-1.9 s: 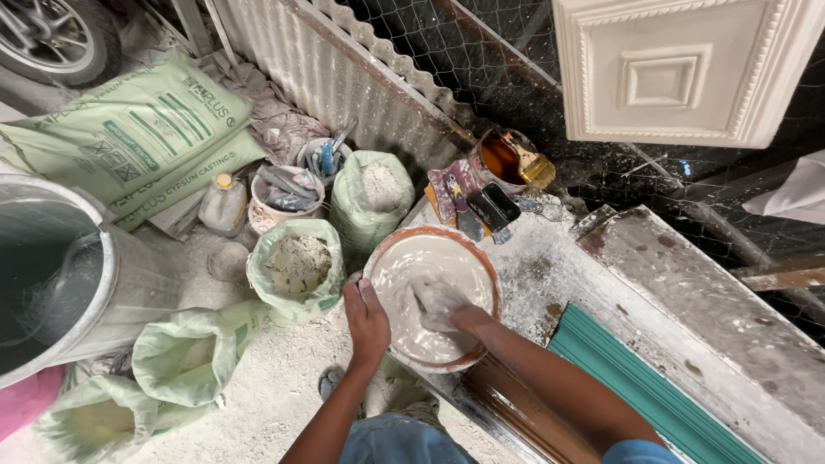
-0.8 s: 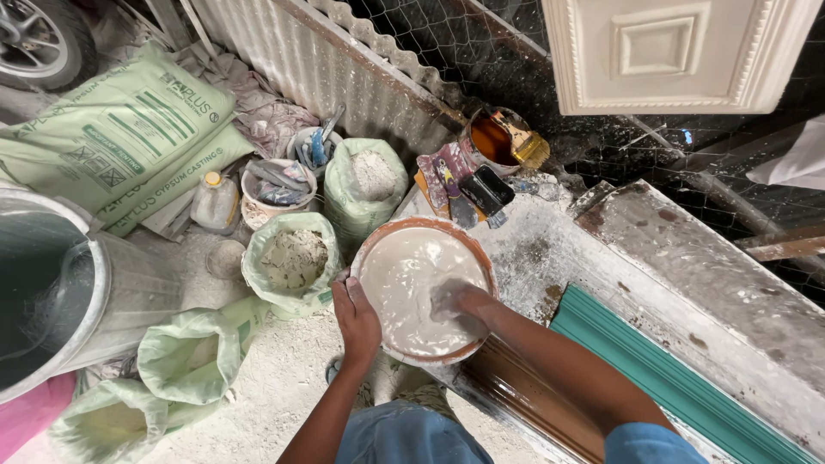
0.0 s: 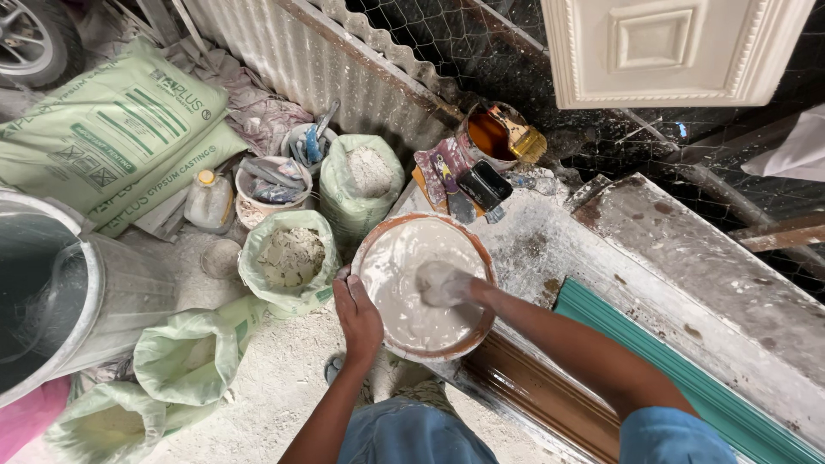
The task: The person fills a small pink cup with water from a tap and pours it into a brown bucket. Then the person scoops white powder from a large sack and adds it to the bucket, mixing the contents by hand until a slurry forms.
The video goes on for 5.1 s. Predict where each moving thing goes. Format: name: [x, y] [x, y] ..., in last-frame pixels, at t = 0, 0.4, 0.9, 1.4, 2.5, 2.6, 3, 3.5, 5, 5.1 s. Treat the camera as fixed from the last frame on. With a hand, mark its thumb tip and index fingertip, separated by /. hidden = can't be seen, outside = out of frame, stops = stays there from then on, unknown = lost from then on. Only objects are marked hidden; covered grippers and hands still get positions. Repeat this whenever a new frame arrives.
right hand: [424, 301]/[428, 300] [415, 309]/[415, 309] [405, 299]/[406, 297] [401, 307]/[433, 312] [408, 293]/[422, 299] [401, 292]/[414, 297] [393, 289]/[395, 301] [382, 295]/[392, 303] [439, 296]/[425, 298] [432, 301]/[419, 299]

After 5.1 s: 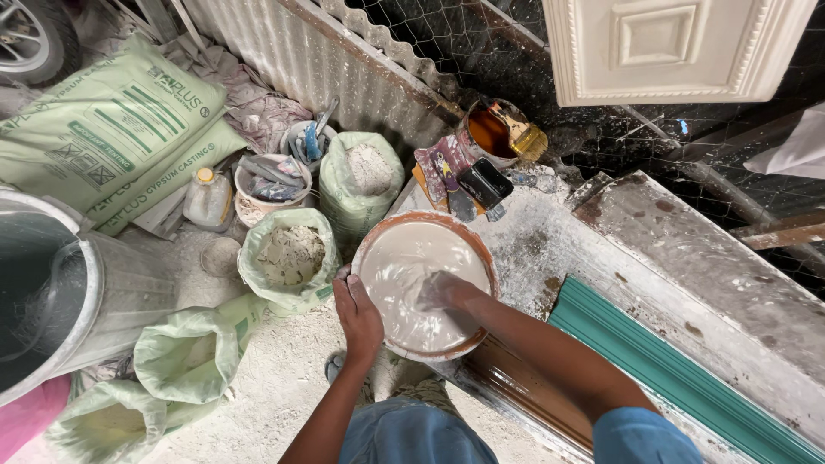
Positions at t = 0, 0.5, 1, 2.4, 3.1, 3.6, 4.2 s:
right hand: [433, 300]/[420, 298] [412, 321]/[408, 314] [386, 300]/[384, 287] [415, 314]/[411, 312] [429, 313]/[430, 310] [418, 306]/[417, 304] [408, 313]/[409, 313]

